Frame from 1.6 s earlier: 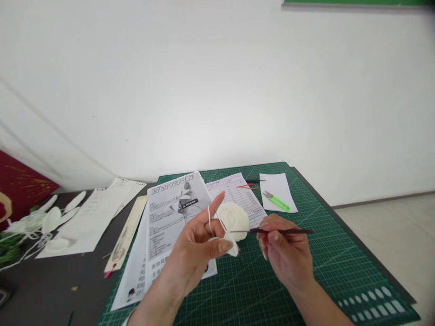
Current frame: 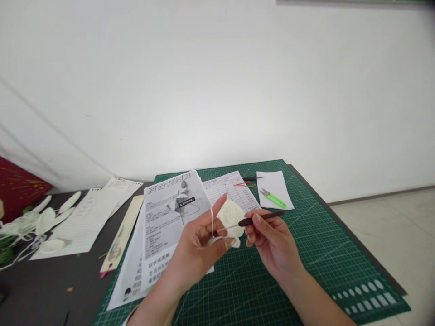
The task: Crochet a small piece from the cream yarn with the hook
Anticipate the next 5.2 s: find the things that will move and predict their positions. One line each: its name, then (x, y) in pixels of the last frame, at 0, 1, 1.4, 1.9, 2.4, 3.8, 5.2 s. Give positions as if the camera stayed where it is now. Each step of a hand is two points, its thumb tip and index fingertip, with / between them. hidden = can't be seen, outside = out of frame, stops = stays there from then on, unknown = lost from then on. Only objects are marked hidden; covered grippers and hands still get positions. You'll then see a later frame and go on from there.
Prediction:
dark-handled crochet hook: (253, 220) (261, 248) (255, 223) (260, 231) (273, 232) (257, 259) (254, 259)
small cream crocheted piece: (231, 241) (231, 231) (236, 247) (238, 266) (238, 264) (227, 232) (227, 230)
left hand: (237, 238)/(226, 196) (239, 231)/(227, 201) (238, 250)/(236, 212) (240, 266)/(243, 227) (239, 266)/(242, 227) (229, 226)/(220, 199) (226, 227)/(209, 192)
right hand: (253, 216)/(247, 216) (247, 244)/(242, 238) (258, 217)/(251, 221) (264, 220)/(259, 231) (270, 236)/(263, 242) (254, 262)/(236, 253) (251, 259)/(237, 253)

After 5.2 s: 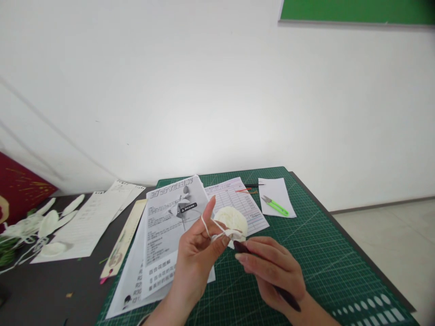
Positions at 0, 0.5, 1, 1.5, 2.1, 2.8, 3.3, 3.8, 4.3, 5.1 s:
dark-handled crochet hook: (258, 266) (258, 265) (259, 258) (257, 262) (260, 254) (261, 265) (279, 248) (261, 229) (258, 225) (257, 261)
small cream crocheted piece: (231, 236) (228, 237) (230, 236) (229, 236) (230, 238) (229, 238) (232, 244) (235, 252) (235, 240) (232, 231)
left hand: (230, 233)/(213, 198) (229, 233)/(212, 203) (228, 231)/(213, 196) (227, 230)/(208, 194) (227, 230)/(214, 196) (231, 230)/(234, 230) (236, 243)/(240, 233) (236, 251)/(235, 257) (239, 241)/(238, 228) (233, 230)/(226, 204)
right hand: (256, 267)/(242, 260) (251, 260)/(242, 253) (257, 259)/(241, 259) (255, 264)/(237, 259) (253, 254)/(241, 256) (250, 257)/(238, 249) (264, 251)/(256, 247) (265, 216)/(258, 225) (261, 217)/(255, 221) (249, 260)/(239, 249)

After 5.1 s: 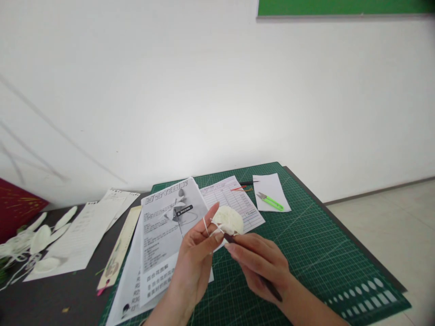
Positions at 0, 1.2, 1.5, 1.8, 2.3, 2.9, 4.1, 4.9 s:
dark-handled crochet hook: (247, 260) (260, 237) (266, 244) (251, 233) (247, 224) (245, 225) (258, 236) (266, 243)
small cream crocheted piece: (224, 232) (217, 263) (217, 269) (222, 263) (217, 243) (218, 238) (211, 241) (211, 250)
left hand: (225, 230)/(218, 205) (212, 268)/(228, 234) (214, 275)/(231, 241) (225, 266)/(235, 241) (228, 243)/(232, 222) (232, 238)/(226, 211) (220, 241)/(212, 205) (219, 254)/(218, 214)
right hand: (242, 260)/(229, 250) (261, 242)/(255, 240) (267, 248)/(259, 250) (255, 222)/(249, 229) (250, 218)/(244, 222) (248, 218)/(241, 219) (258, 240)/(253, 233) (264, 248)/(256, 248)

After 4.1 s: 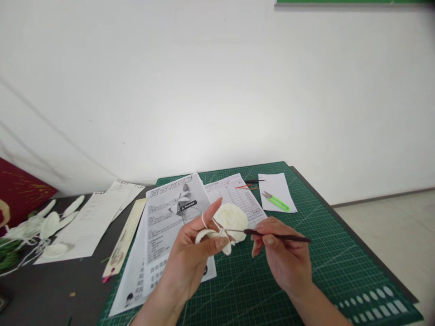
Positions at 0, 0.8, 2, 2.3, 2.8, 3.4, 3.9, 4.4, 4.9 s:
dark-handled crochet hook: (267, 235) (276, 243) (271, 243) (258, 227) (255, 220) (252, 223) (251, 223) (256, 224) (264, 225)
small cream crocheted piece: (217, 237) (219, 246) (217, 264) (221, 249) (231, 233) (235, 235) (234, 234) (233, 242) (236, 245)
left hand: (228, 238)/(219, 201) (226, 251)/(226, 210) (225, 272)/(231, 230) (238, 254)/(240, 229) (244, 234)/(241, 216) (242, 233)/(249, 225) (238, 227)/(241, 212) (233, 238)/(237, 222) (233, 234)/(238, 208)
right hand: (266, 239)/(262, 232) (273, 248)/(265, 247) (281, 245)/(274, 245) (262, 219)/(257, 222) (257, 216)/(249, 217) (238, 229)/(239, 222) (238, 229)/(239, 223) (242, 233)/(245, 225) (243, 235)/(247, 227)

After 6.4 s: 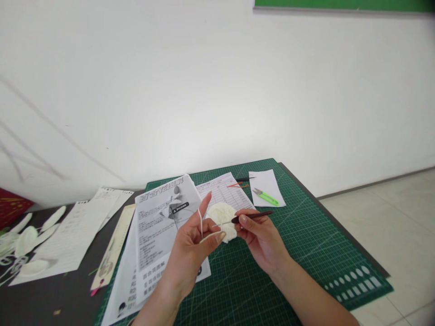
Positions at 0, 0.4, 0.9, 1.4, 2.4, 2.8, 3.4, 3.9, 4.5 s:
dark-handled crochet hook: (243, 218) (247, 219) (254, 231) (248, 224) (264, 226) (267, 236) (246, 273) (242, 257) (241, 269)
small cream crocheted piece: (228, 232) (227, 233) (227, 237) (232, 254) (233, 258) (229, 250) (220, 235) (219, 233) (224, 234)
left hand: (226, 231)/(209, 195) (227, 229)/(206, 197) (225, 236)/(216, 204) (232, 251)/(226, 213) (231, 254)/(230, 219) (230, 246)/(231, 230) (216, 228)/(207, 207) (220, 228)/(208, 207) (220, 227)/(205, 200)
right hand: (240, 218)/(239, 215) (239, 220)/(239, 216) (237, 235)/(237, 232) (249, 216)/(243, 226) (259, 231)/(253, 237) (251, 243)/(243, 246) (230, 266)/(221, 258) (234, 258)/(222, 246) (235, 263)/(220, 253)

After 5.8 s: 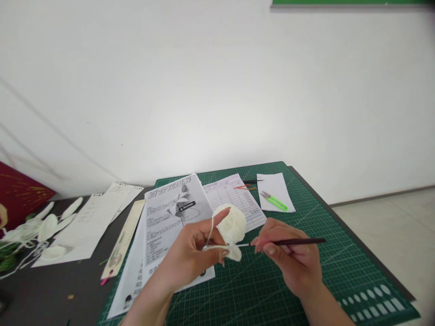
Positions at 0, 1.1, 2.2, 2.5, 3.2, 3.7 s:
dark-handled crochet hook: (279, 243) (263, 236) (266, 238) (270, 247) (271, 245) (252, 223)
small cream crocheted piece: (232, 252) (234, 235) (226, 252) (224, 263) (225, 272) (219, 243)
left hand: (230, 253)/(227, 256) (233, 227)/(230, 217) (224, 252)/(230, 216) (218, 261)/(233, 222) (221, 272)/(237, 230) (233, 243)/(239, 216)
right hand: (263, 247)/(257, 250) (247, 234)/(243, 227) (262, 240)/(257, 236) (264, 254)/(259, 255) (270, 252)/(265, 252) (253, 217)/(247, 218)

